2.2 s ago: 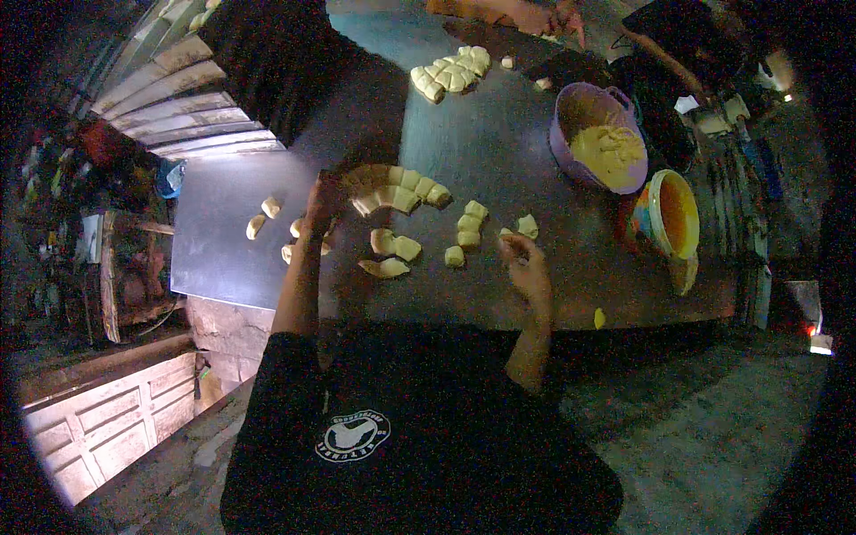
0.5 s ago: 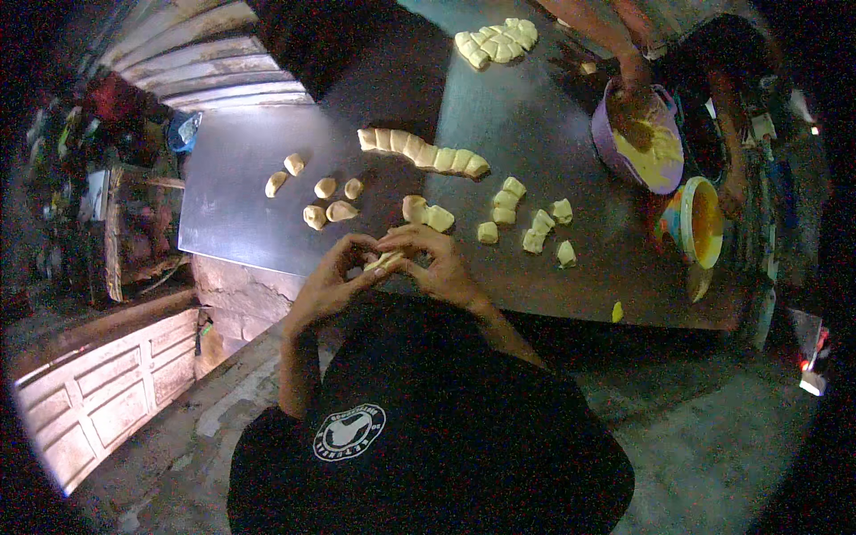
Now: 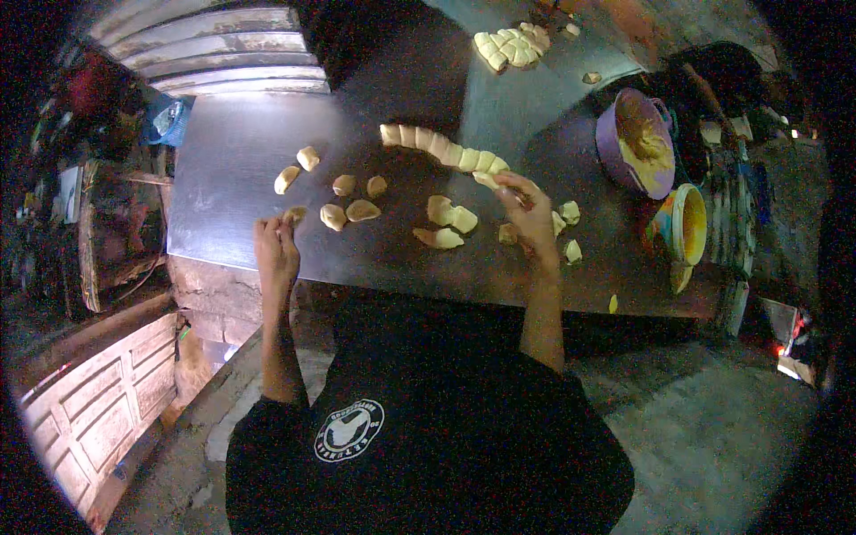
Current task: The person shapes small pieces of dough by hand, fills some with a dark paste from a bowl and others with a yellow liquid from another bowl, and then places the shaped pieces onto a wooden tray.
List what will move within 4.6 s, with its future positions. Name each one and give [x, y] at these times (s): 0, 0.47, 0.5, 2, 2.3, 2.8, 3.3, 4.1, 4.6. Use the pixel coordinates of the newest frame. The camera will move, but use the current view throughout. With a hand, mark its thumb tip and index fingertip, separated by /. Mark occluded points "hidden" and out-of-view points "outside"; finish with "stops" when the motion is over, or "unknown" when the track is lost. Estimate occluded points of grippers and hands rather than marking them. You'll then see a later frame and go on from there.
small dough piece: [463, 218] [450, 217] [451, 219] [520, 251] [520, 251] hidden hidden [526, 259] [652, 274]
small dough piece: [530, 190] [530, 190] [530, 190] [530, 190] [528, 202] [524, 225] [531, 186] stops
small dough piece: [521, 216] [521, 216] [521, 216] [521, 216] [513, 224] [495, 239] [474, 226] [440, 196] [440, 196]
small dough piece: [523, 202] [523, 202] [523, 202] [523, 202] [518, 211] [508, 229] [486, 217] [502, 218] [499, 206]
left hand: [297, 224]/[291, 217] [407, 198]/[408, 181] [420, 201]/[426, 185] [469, 191]/[494, 162] [490, 235]/[502, 227] [517, 244]/[508, 215] [485, 230]/[488, 208] [499, 227]/[507, 207] [651, 279]/[651, 270]
right hand: [502, 191]/[503, 180] [443, 222]/[459, 203] [448, 222]/[464, 200] [533, 312]/[534, 249] [508, 197]/[513, 175] [517, 225]/[521, 206] [513, 214]/[512, 202] [526, 259]/[524, 246] [642, 281]/[647, 266]

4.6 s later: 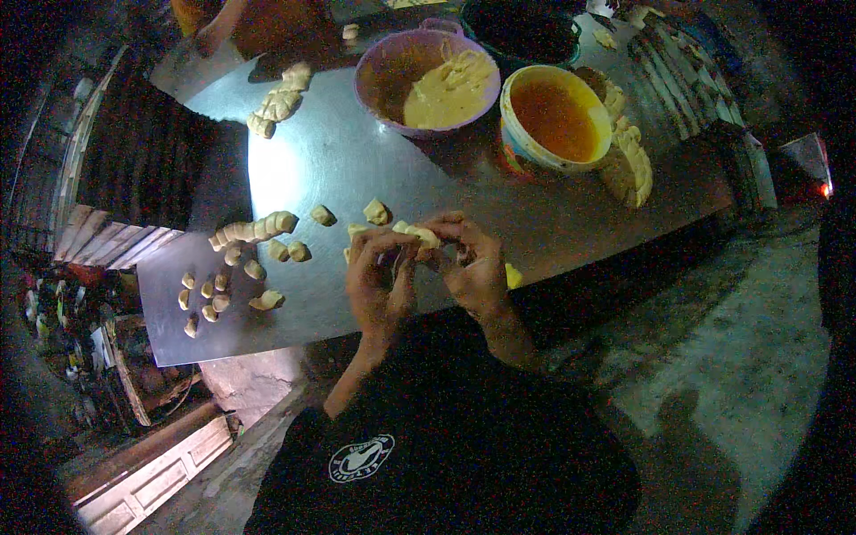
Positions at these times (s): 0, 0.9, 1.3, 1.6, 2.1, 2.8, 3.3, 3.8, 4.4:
small dough piece: [416, 235] [393, 92] [389, 111] [334, 158] [414, 213] [404, 317] [301, 317] [337, 308] [335, 299]
left hand: [410, 245]/[406, 232] [353, 189]/[357, 179] [334, 182]/[342, 176] [313, 171]/[340, 170] [423, 236]/[414, 196] [397, 314]/[408, 290] [297, 308]/[320, 305] [303, 286]/[307, 269] [324, 292]/[322, 273]
right hand: [424, 250]/[426, 226] [380, 76]/[392, 76] [395, 83]/[397, 87] [343, 144]/[345, 120] [432, 231]/[417, 204] [412, 313]/[410, 302] [296, 336]/[269, 295] [335, 308]/[347, 289] [354, 268]/[359, 254]

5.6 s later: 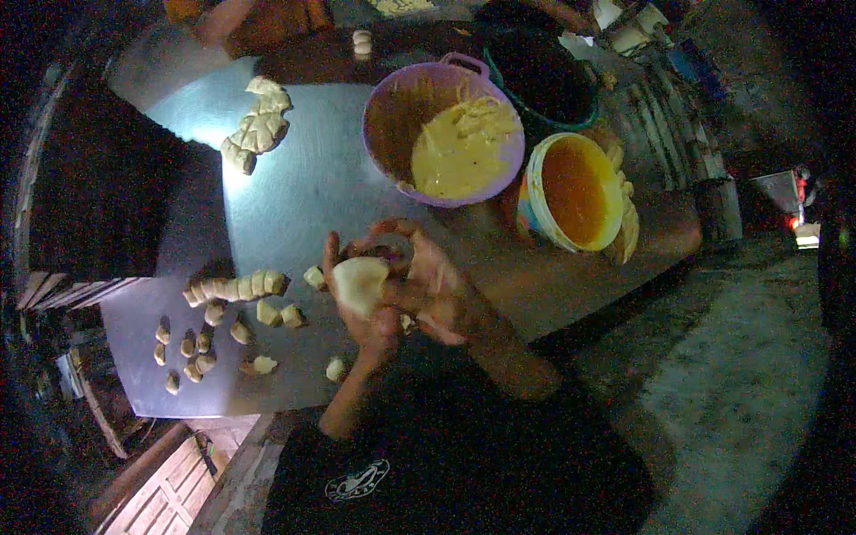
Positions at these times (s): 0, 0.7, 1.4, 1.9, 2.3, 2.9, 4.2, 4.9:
small dough piece: [360, 284] [409, 178] [457, 292] [486, 379] [503, 438] [371, 404] [325, 358] [325, 358]
small dough piece: [361, 301] [361, 301] [361, 301] [361, 301] [361, 301] [361, 301] [367, 309] [389, 290]
left hand: [388, 301]/[331, 247] [361, 245]/[364, 227] [451, 316]/[439, 282] [476, 360]/[479, 343] [503, 424]/[492, 398] [346, 392]/[367, 375] [333, 353]/[329, 326] [498, 461]/[489, 408]
right hand: [385, 283]/[377, 220] [414, 163]/[415, 150] [475, 308]/[467, 285] [503, 398]/[503, 394] [508, 427]/[511, 429] [367, 420]/[341, 395] [372, 307]/[374, 299] [492, 418]/[476, 350]

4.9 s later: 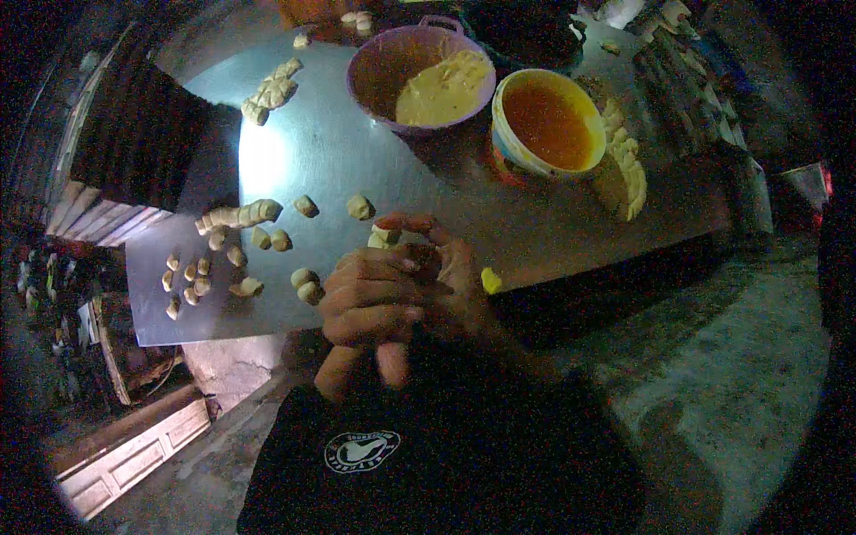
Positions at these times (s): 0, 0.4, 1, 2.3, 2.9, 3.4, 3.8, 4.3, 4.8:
small dough piece: [306, 206] [306, 206] [306, 206] [306, 206] [306, 206] [306, 206] [306, 206] [304, 209] [413, 243]
small dough piece: [343, 192] [347, 158] [400, 120] [416, 270] [364, 320] [318, 304] [296, 272] [295, 268] [294, 264]
left hand: [400, 350]/[383, 264] [365, 196]/[344, 165] [343, 176]/[353, 172] [401, 242]/[418, 242] [360, 298]/[364, 280] [316, 300]/[323, 295] [256, 280]/[258, 269] [298, 264]/[299, 252] [369, 268]/[372, 218]
right hand: [391, 283]/[392, 219] [350, 135]/[353, 116] [406, 94]/[406, 103] [431, 288]/[421, 276] [367, 341]/[344, 276] [317, 320]/[311, 284] [307, 262]/[299, 257] [306, 208]/[310, 201] [422, 256]/[420, 236]

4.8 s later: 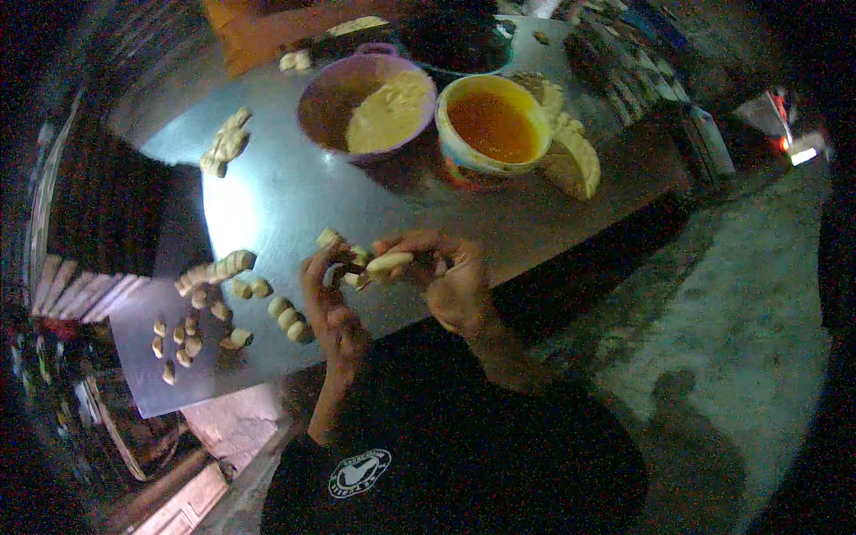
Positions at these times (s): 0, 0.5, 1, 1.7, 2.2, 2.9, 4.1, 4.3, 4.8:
small dough piece: [388, 263] [395, 255] [410, 215] [428, 168] [430, 237] [465, 271] [438, 309] [438, 326] [364, 324]
left hand: [352, 293]/[346, 248] [429, 265]/[408, 217] [398, 218]/[389, 192] [381, 192]/[399, 192] [386, 224]/[413, 226] [461, 272]/[457, 261] [426, 284]/[430, 281] [429, 298]/[429, 289] [352, 310]/[354, 294]
right hand: [398, 274]/[393, 256] [435, 249]/[437, 194] [466, 112]/[468, 119] [446, 144]/[446, 123] [459, 231]/[454, 210] [486, 293]/[482, 272] [464, 316]/[454, 315] [454, 325]/[447, 326] [367, 354]/[335, 316]

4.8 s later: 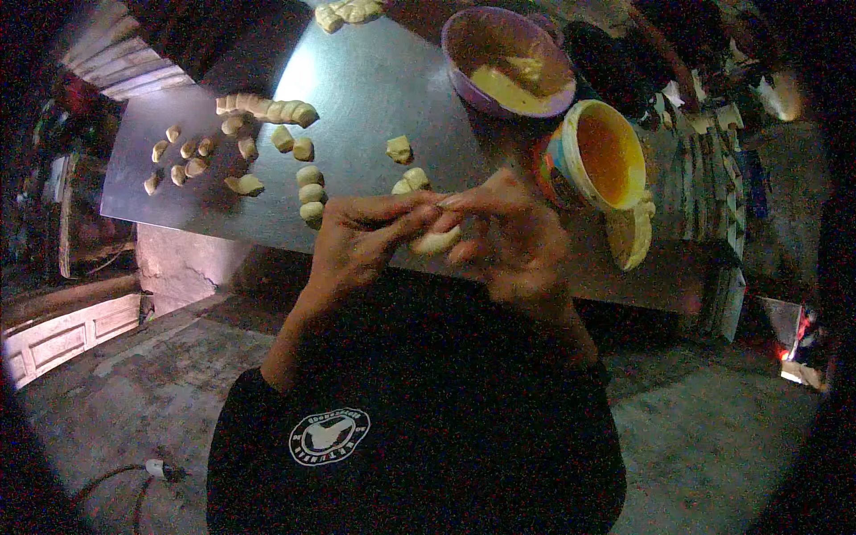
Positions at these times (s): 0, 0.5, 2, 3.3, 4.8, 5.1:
small dough piece: [433, 238] [338, 216] [335, 210] stops
small dough piece: [416, 178] [416, 178] [530, 237] [510, 159] [579, 162] [583, 155]
left hand: [432, 217]/[434, 204] [328, 202]/[338, 211] [510, 224]/[520, 201] [492, 145]/[499, 151] [500, 186]/[502, 191] [510, 159]/[513, 166]
right hand: [434, 270]/[440, 209] [318, 218]/[333, 183] [528, 247]/[538, 220] [523, 183]/[533, 154] [598, 137]/[586, 140] [616, 146]/[595, 144]

